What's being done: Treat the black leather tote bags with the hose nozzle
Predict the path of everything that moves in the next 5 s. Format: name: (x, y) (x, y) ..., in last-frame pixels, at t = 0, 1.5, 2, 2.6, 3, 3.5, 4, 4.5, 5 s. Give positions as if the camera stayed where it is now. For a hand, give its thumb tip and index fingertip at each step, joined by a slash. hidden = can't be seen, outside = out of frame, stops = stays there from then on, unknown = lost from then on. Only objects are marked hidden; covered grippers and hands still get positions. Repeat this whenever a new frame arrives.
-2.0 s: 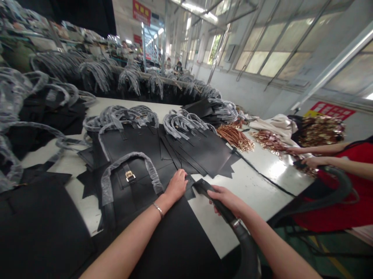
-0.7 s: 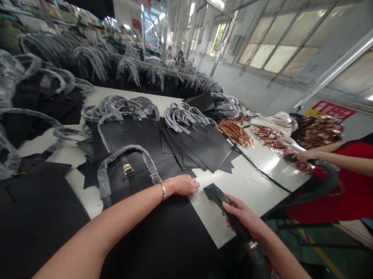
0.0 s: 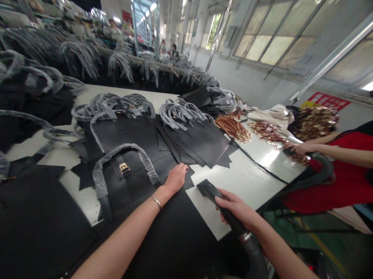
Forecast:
black hose nozzle: (218, 201) (219, 194) (210, 186) (203, 175) (188, 183) (187, 184) (175, 196) (178, 206) (175, 209)
black leather tote bag: (157, 232) (152, 221) (153, 224) (153, 233) (148, 239) (146, 245) (145, 250) (156, 249) (165, 245)
left hand: (186, 171)/(189, 171) (194, 172)/(193, 175) (179, 173)/(185, 169) (161, 233)/(168, 211) (161, 242)/(167, 218) (162, 242)/(168, 218) (168, 239)/(169, 216) (177, 234)/(175, 212) (184, 235)/(181, 213)
right hand: (215, 197)/(211, 191) (217, 191)/(216, 184) (205, 179)/(203, 178) (200, 169)/(199, 171) (182, 178)/(183, 179) (183, 179)/(183, 181) (168, 198)/(165, 189) (168, 207)/(165, 197) (167, 214)/(163, 203)

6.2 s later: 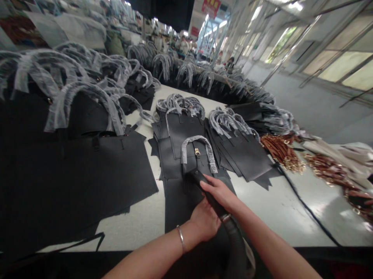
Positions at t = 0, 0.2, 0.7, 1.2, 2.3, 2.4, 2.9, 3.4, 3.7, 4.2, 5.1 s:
black hose nozzle: (205, 188) (210, 194) (187, 189) (182, 180) (224, 214) (223, 213) (205, 199) (227, 193) (282, 233) (291, 270) (268, 244)
black leather tote bag: (199, 219) (200, 218) (205, 217) (205, 215) (204, 224) (203, 225) (198, 220) (199, 218) (207, 205) (206, 203) (203, 205)
left hand: (225, 219)/(227, 205) (225, 218)/(228, 205) (226, 220)/(228, 215) (226, 216)/(228, 208) (192, 191)/(193, 194) (193, 209)/(193, 209) (190, 222)/(197, 214) (193, 218)/(196, 207) (195, 205)/(195, 195) (195, 205)/(194, 194) (188, 182)/(180, 171)
right hand: (202, 185)/(198, 179) (206, 193)/(200, 185) (181, 187)/(177, 181) (181, 181)/(179, 172) (222, 227)/(228, 205) (221, 225)/(224, 203) (200, 199)/(199, 198) (221, 191)/(219, 184) (278, 228)/(274, 229) (282, 252)/(280, 256) (267, 243)/(261, 228)

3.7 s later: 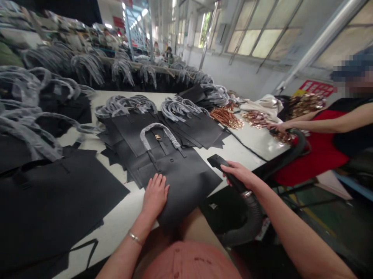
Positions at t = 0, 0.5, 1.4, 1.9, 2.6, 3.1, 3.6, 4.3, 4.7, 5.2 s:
black hose nozzle: (224, 168) (237, 188) (220, 181) (225, 183) (221, 179) (199, 179) (195, 175) (205, 168) (210, 168) (209, 164)
black leather tote bag: (178, 181) (177, 179) (175, 182) (161, 184) (170, 203) (170, 200) (168, 200) (171, 199) stops
left hand: (168, 186)/(167, 178) (168, 185)/(166, 178) (155, 171)/(144, 166) (140, 153)/(142, 150) (181, 166)/(179, 162) (180, 191)/(183, 184) (180, 192)/(184, 184) (183, 193)/(185, 184) stops
right hand: (220, 167)/(220, 169) (231, 180)/(231, 184) (218, 179)/(216, 173) (223, 187)/(223, 178) (220, 184)/(219, 173) (195, 178)/(193, 178) (191, 172)/(191, 174) (201, 164)/(202, 167) (207, 160)/(208, 164) (205, 158)/(206, 162)

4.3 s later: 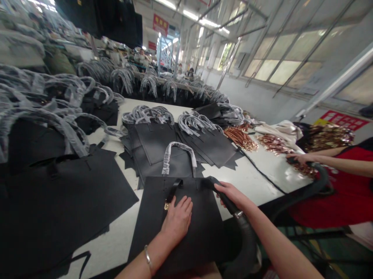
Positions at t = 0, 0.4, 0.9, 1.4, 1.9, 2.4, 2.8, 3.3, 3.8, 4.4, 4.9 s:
black hose nozzle: (218, 190) (223, 190) (222, 186) (207, 199) (204, 208) (212, 209) (216, 213) (211, 212) (211, 201) (197, 196) (188, 197)
black leather tote bag: (178, 217) (178, 216) (179, 216) (178, 219) (178, 225) (180, 228) (180, 228) (179, 225) (182, 224) (177, 225) (178, 224)
left hand: (191, 213)/(194, 203) (191, 213)/(196, 204) (191, 213)/(197, 205) (176, 198)/(174, 196) (192, 213)/(194, 206) (186, 206)/(191, 206) (197, 216)/(195, 216) (197, 217)/(192, 213) (178, 177)/(181, 176) (171, 210)/(174, 204) (173, 210)/(174, 213)
right hand: (214, 184)/(214, 187) (220, 181)/(220, 186) (218, 179)/(218, 182) (208, 203)/(204, 191) (210, 218)/(201, 202) (216, 217)/(208, 199) (221, 224)/(214, 204) (217, 222)/(209, 203) (209, 206)/(205, 192) (193, 194)/(192, 194) (185, 200)/(180, 194)

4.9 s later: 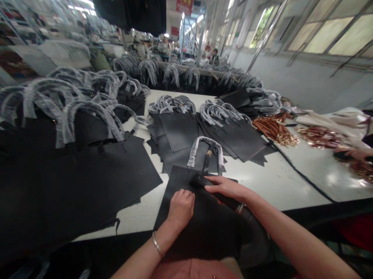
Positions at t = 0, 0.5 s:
black hose nozzle: (209, 186) (200, 188)
right hand: (206, 189)/(201, 183) (197, 191)/(193, 182)

